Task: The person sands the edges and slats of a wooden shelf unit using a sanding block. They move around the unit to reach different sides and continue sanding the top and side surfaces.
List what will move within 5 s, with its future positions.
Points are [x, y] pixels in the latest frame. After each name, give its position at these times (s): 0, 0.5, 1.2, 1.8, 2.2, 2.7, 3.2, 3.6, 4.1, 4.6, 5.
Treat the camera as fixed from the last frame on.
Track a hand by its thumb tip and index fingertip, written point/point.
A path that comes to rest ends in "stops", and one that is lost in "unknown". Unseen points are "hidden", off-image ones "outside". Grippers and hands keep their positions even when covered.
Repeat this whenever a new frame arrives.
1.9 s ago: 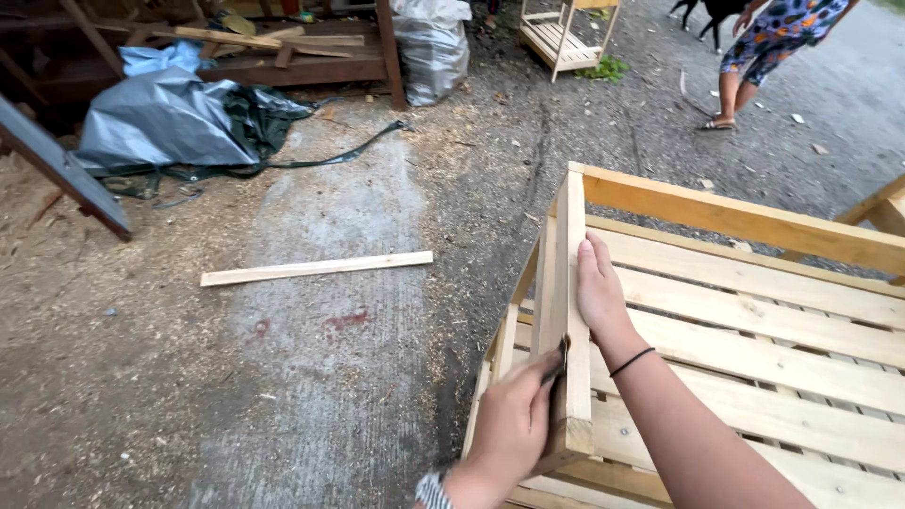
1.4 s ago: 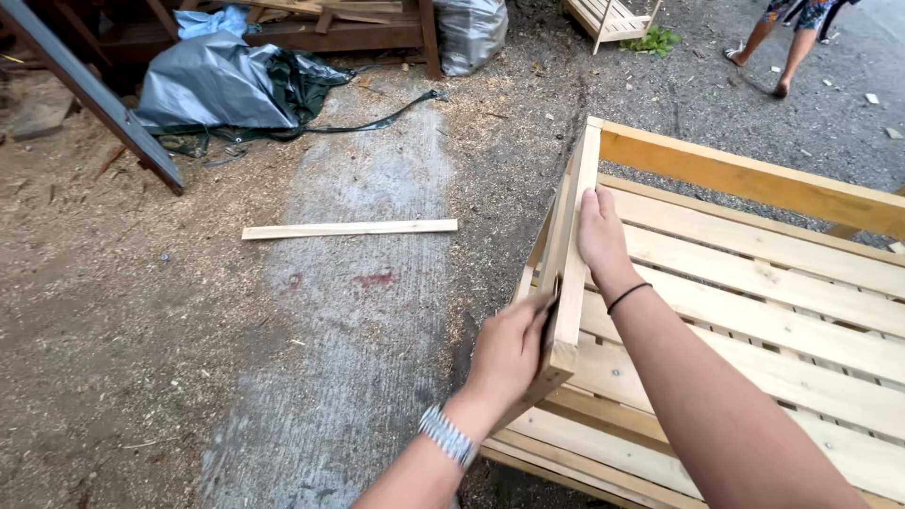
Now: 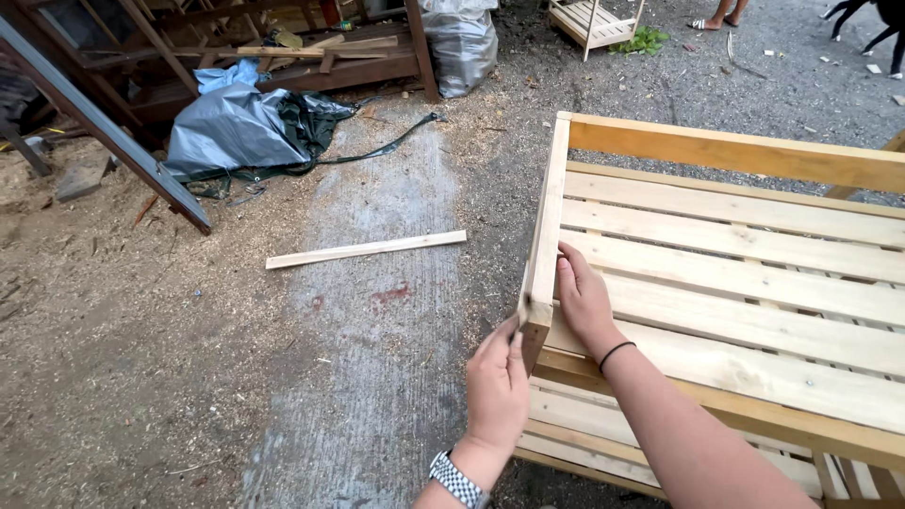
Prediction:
folded black and tan sandpaper: [522, 312] [522, 317] [524, 317] [516, 331] [515, 345] [519, 346] [613, 230] [569, 224] [555, 188] [572, 189] [559, 294]
left hand: [517, 337]/[521, 317] [513, 341]/[517, 323] [516, 339]/[521, 315] [509, 351]/[511, 332] [517, 358]/[522, 331] [508, 349]/[519, 327] [531, 249]/[543, 234] [544, 286]/[570, 287] [549, 296]/[568, 303] [580, 289]/[601, 284] [534, 267]/[562, 278]
right hand: [563, 260]/[558, 244] [564, 260]/[560, 243] [564, 258]/[559, 242] [568, 262]/[563, 245] [573, 263]/[570, 248] [617, 266]/[604, 250] [618, 261]/[609, 215] [606, 248]/[556, 222] [602, 218]/[554, 188] [611, 219]/[568, 185] [604, 315]/[549, 284]

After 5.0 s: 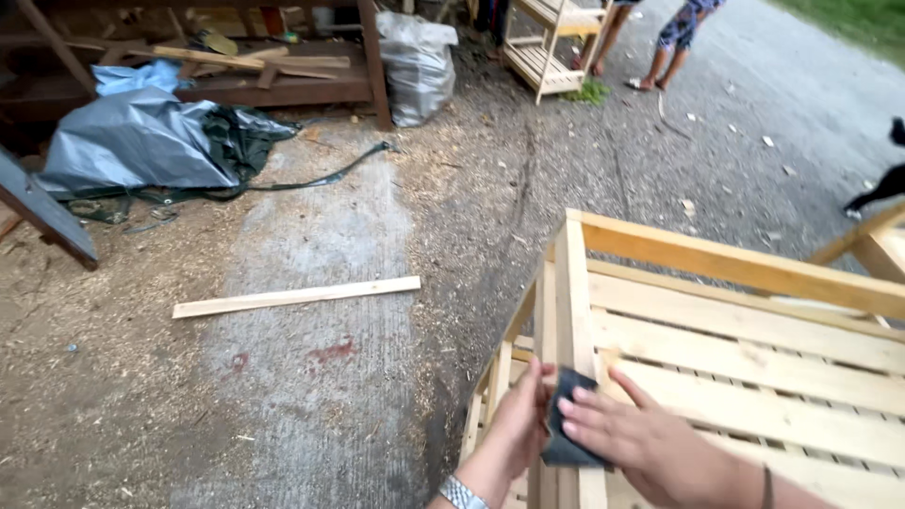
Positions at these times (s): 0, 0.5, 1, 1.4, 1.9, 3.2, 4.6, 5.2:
folded black and tan sandpaper: [573, 420] [582, 421] [587, 330] [561, 262] [553, 306] [589, 321] [523, 348] [509, 350]
left hand: [530, 368]/[557, 378] [556, 363]/[583, 385] [512, 339]/[533, 359] [526, 292]/[536, 306] [580, 243]/[598, 262] [614, 268]/[645, 258] [600, 301]/[634, 305] [589, 302]/[624, 305]
right hand: [621, 446]/[565, 413] [611, 447]/[600, 397] [569, 387]/[607, 328] [538, 310]/[586, 268] [523, 359]/[573, 320] [535, 347]/[598, 332] [498, 347]/[531, 330] [497, 352]/[540, 367]

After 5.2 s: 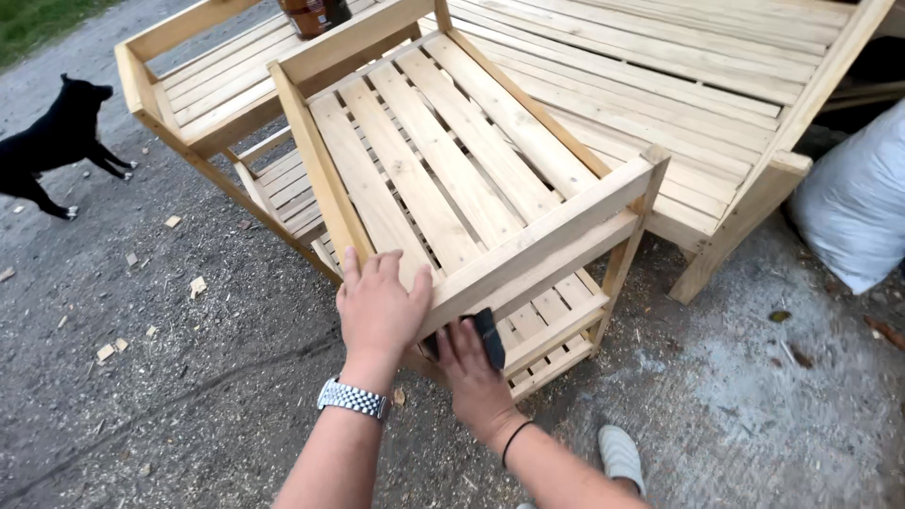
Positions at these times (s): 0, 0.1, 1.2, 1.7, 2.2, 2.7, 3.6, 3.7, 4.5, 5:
folded black and tan sandpaper: [474, 338] [570, 311] [489, 326] [459, 356] [488, 340] [540, 300] [645, 288] [644, 288] [666, 333] [657, 312]
left hand: [424, 270]/[395, 253] [420, 271]/[394, 256] [430, 267]/[409, 258] [432, 262]/[413, 256] [435, 260]/[414, 255] [430, 260]/[407, 254] [605, 303]/[571, 276] [638, 300]/[601, 277] [641, 329]/[640, 320] [614, 312]/[611, 310]
right hand: [478, 350]/[476, 299] [528, 325]/[559, 286] [503, 299]/[528, 298] [508, 319]/[471, 312] [548, 299]/[498, 290] [608, 284]/[565, 271] [667, 259]/[640, 253] [659, 258]/[634, 257] [677, 302]/[647, 316] [674, 296]/[649, 287]

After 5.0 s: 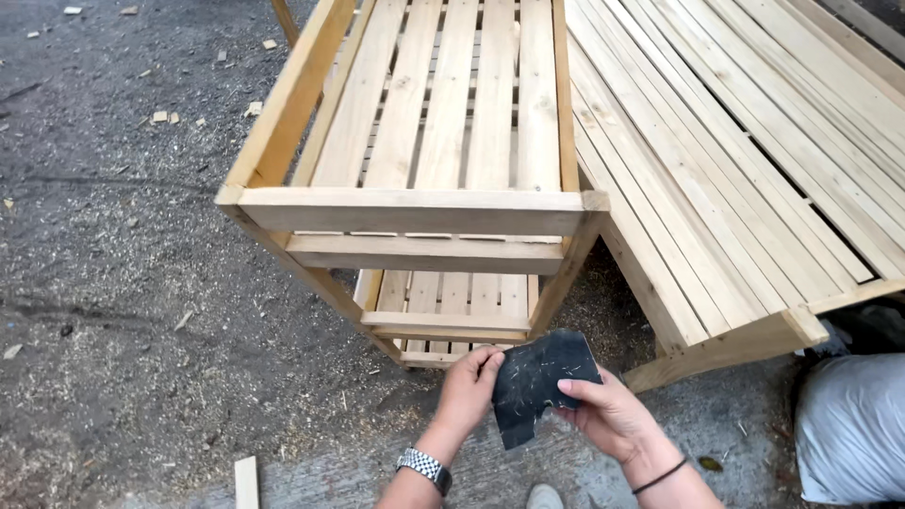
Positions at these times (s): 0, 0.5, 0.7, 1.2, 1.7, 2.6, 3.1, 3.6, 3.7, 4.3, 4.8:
folded black and tan sandpaper: [542, 385] [595, 288] [568, 285] [555, 277] [554, 260] [543, 265] [542, 268] [533, 280] stops
left hand: [503, 357]/[506, 355] [489, 325]/[483, 312] [473, 318]/[466, 306] [474, 295]/[464, 305] [475, 289]/[462, 294] [471, 286]/[459, 291] [470, 277]/[459, 282] stops
right hand: [565, 381]/[556, 359] [590, 297]/[588, 284] [585, 287]/[562, 257] [542, 277]/[543, 269] [531, 273]/[546, 271] [526, 262]/[534, 266] [525, 259]/[539, 254] [518, 272]/[525, 275] [521, 268]/[531, 274] [528, 272]/[535, 264] [534, 269]/[531, 264]

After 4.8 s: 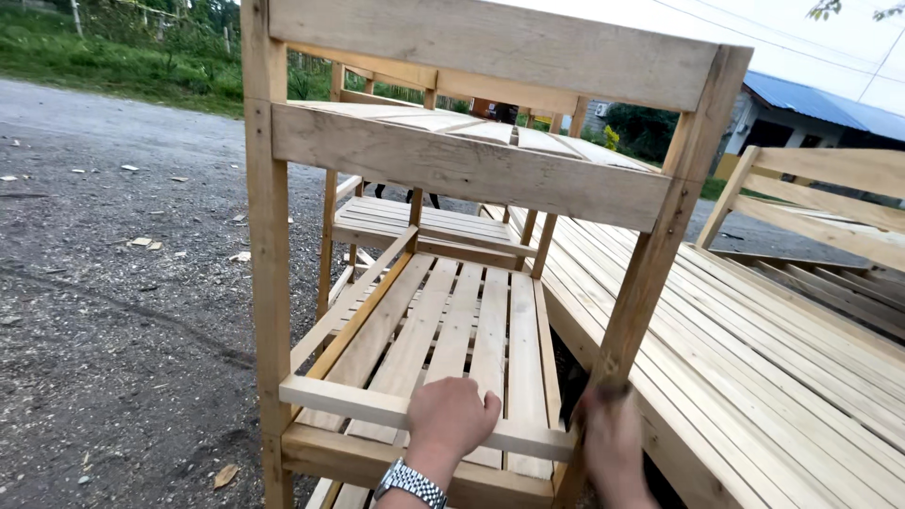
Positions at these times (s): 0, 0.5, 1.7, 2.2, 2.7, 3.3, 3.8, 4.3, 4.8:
folded black and tan sandpaper: [600, 397] [601, 404] [288, 385] [340, 394] [515, 408] [518, 409] [369, 442] [325, 437] [343, 431]
left hand: [491, 390]/[469, 408] [495, 385]/[474, 403] [314, 414]/[310, 373] [338, 439]/[351, 419] [531, 466]/[535, 436] [541, 450]/[541, 433] [406, 455]/[423, 443] [375, 446]/[382, 432] [375, 454]/[391, 436]
right hand: [597, 371]/[585, 379] [608, 382]/[602, 353] [612, 389]/[644, 370] [577, 373]/[584, 378] stops

